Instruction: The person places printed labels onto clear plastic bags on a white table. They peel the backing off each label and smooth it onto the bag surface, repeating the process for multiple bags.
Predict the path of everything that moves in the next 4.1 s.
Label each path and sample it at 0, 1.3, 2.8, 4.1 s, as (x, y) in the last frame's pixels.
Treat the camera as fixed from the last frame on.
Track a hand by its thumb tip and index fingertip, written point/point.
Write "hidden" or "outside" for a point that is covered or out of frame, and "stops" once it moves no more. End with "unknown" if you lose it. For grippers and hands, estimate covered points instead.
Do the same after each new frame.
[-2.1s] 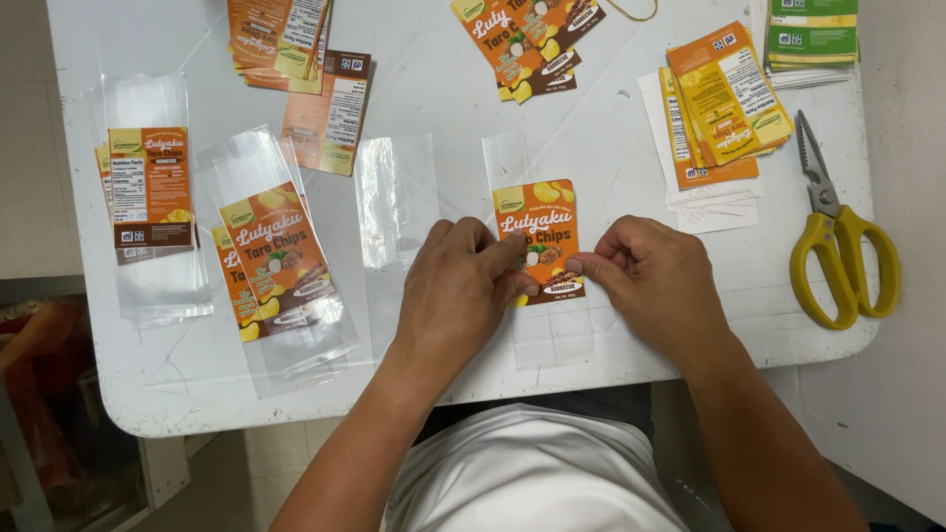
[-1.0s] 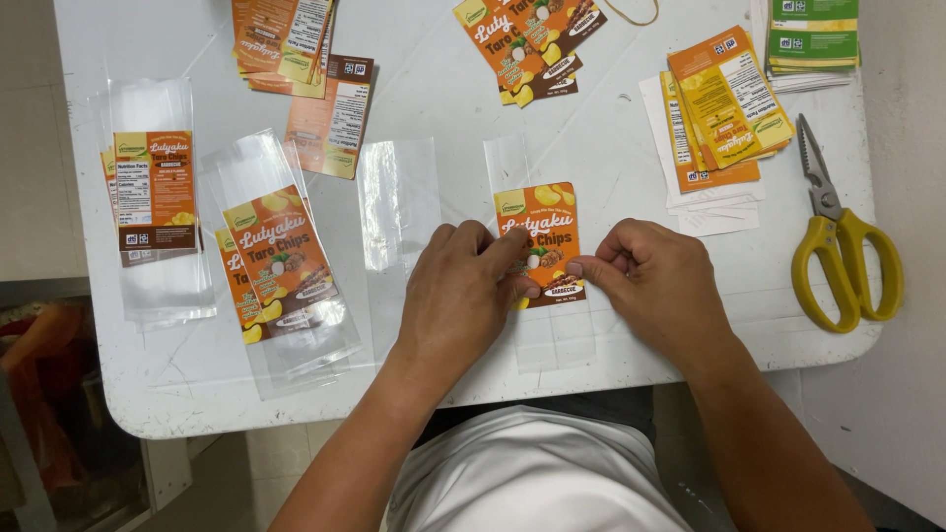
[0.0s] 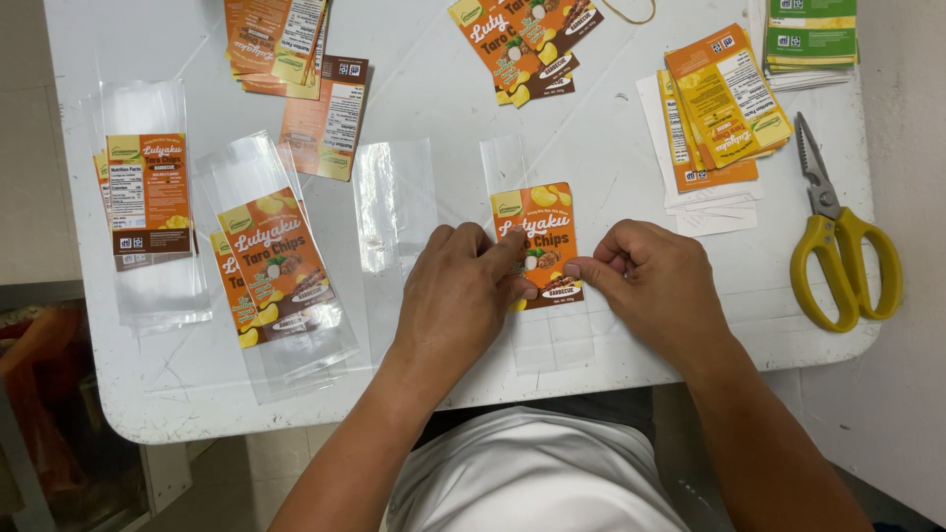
orange taro chips label: (537, 245) (536, 248) (526, 257) (263, 277)
clear plastic bag: (537, 256) (536, 257) (527, 265) (265, 284)
clear plastic bag: (398, 242) (398, 242) (398, 242) (378, 283)
white label backing paper: hidden hidden (384, 366) (144, 77)
left hand: (529, 283)/(523, 236) (525, 283)/(521, 240) (369, 388)/(315, 396) (148, 191)/(130, 145)
right hand: (575, 259)/(603, 267) (530, 206)/(573, 168) (493, 330)/(496, 289) (371, 388)/(359, 333)

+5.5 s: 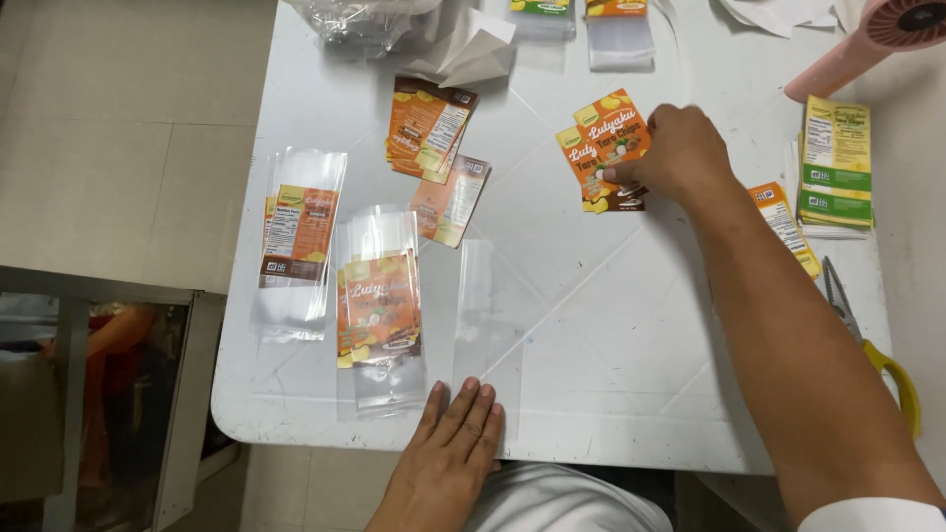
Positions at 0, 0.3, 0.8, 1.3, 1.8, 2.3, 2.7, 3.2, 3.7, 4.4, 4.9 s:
orange taro chips label: (615, 133) (618, 134) (622, 132) (674, 188) (590, 353) (571, 376) (574, 377) (577, 375) (576, 364) (578, 361) (602, 327)
clear plastic bag: (488, 343) (494, 350) (572, 348) (579, 329) (595, 317) stops
left hand: (503, 450)/(500, 406) (497, 452)/(502, 424) (573, 431)/(591, 410) (615, 433)/(607, 398) (576, 344)/(573, 352) (601, 361)/(576, 366) (609, 367)/(581, 370) (608, 361)/(581, 369) (605, 357)/(579, 370) (609, 358)/(582, 373) (621, 344)/(606, 336)
right hand: (604, 178)/(648, 148) (619, 181)/(651, 141) (615, 176)/(655, 111) (681, 204)/(694, 206) (609, 359)/(612, 336) (621, 366)/(628, 351) (621, 365)/(641, 356) (624, 366)/(648, 366) (627, 364)/(645, 371) (627, 360)/(653, 366) (652, 349)/(686, 347)

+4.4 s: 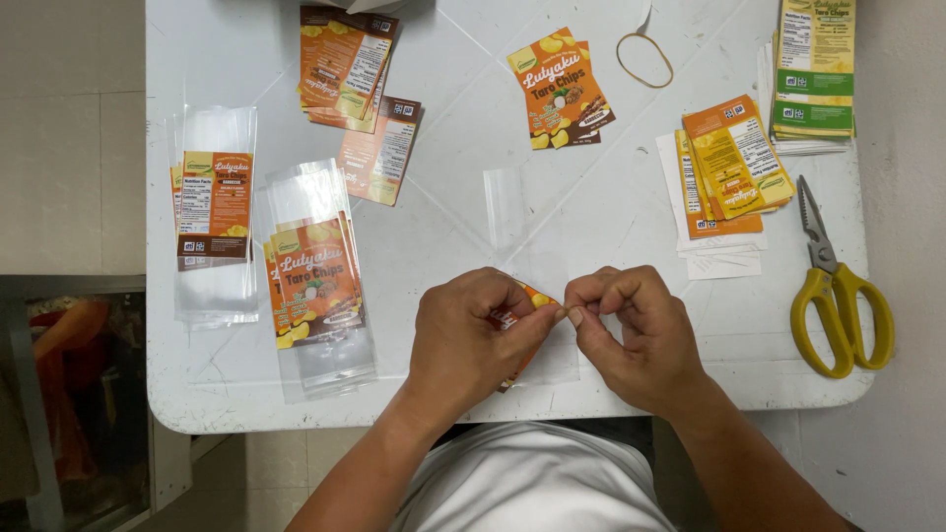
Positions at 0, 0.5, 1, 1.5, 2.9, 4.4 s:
orange taro chips label: (517, 319) (536, 281) (524, 269) (524, 269) (555, 330) (532, 269)
left hand: (552, 312)/(525, 331) (558, 298)/(541, 291) (565, 302)/(575, 304) (561, 304)/(563, 317) (548, 309)/(543, 296) (529, 299)/(512, 265)
right hand: (577, 311)/(601, 317) (601, 297)/(634, 293) (593, 295)/(616, 301) (587, 301)/(602, 321) (559, 336)/(549, 327) (566, 286)/(593, 295)

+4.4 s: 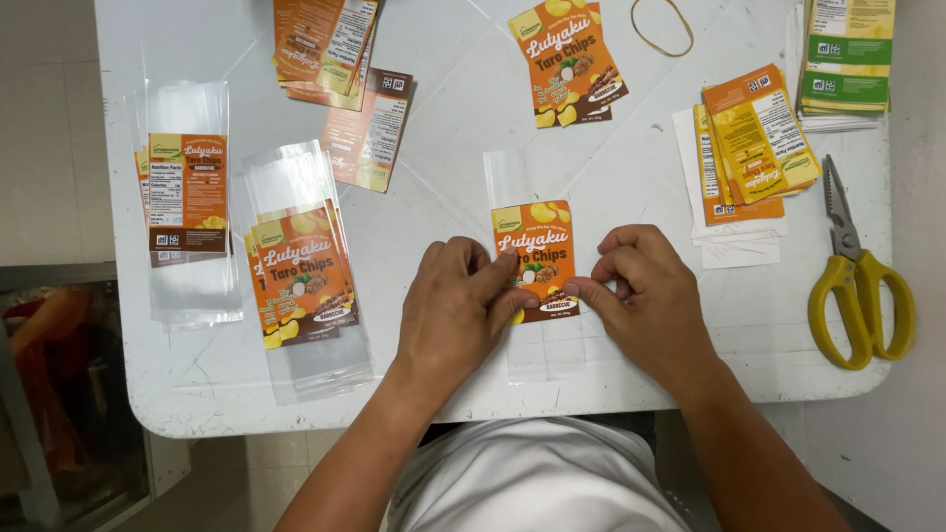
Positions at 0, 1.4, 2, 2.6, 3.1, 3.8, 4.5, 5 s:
right hand: (571, 280)/(601, 290) (570, 284)/(599, 291) (568, 283)/(600, 291) (567, 284)/(599, 293) (569, 282)/(599, 292) (570, 281)/(600, 291) (552, 252)/(587, 233) (572, 187)/(587, 199)

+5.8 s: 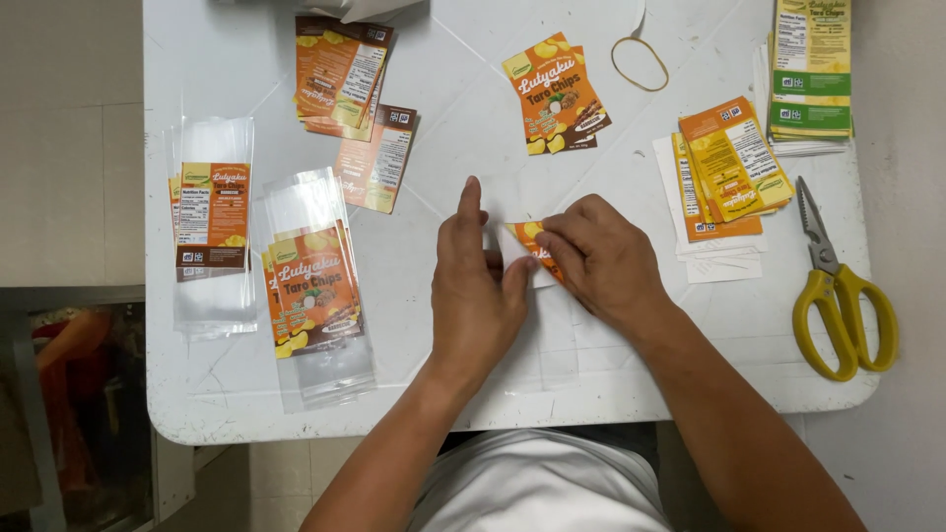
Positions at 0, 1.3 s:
orange taro chips label: (538, 263) (524, 300)
clear plastic bag: (535, 288) (525, 312)
white label backing paper: (517, 262) (408, 39)
left hand: (525, 259)/(466, 182) (353, 52)/(330, 40)
right hand: (545, 232)/(541, 227) (509, 428)/(507, 365)

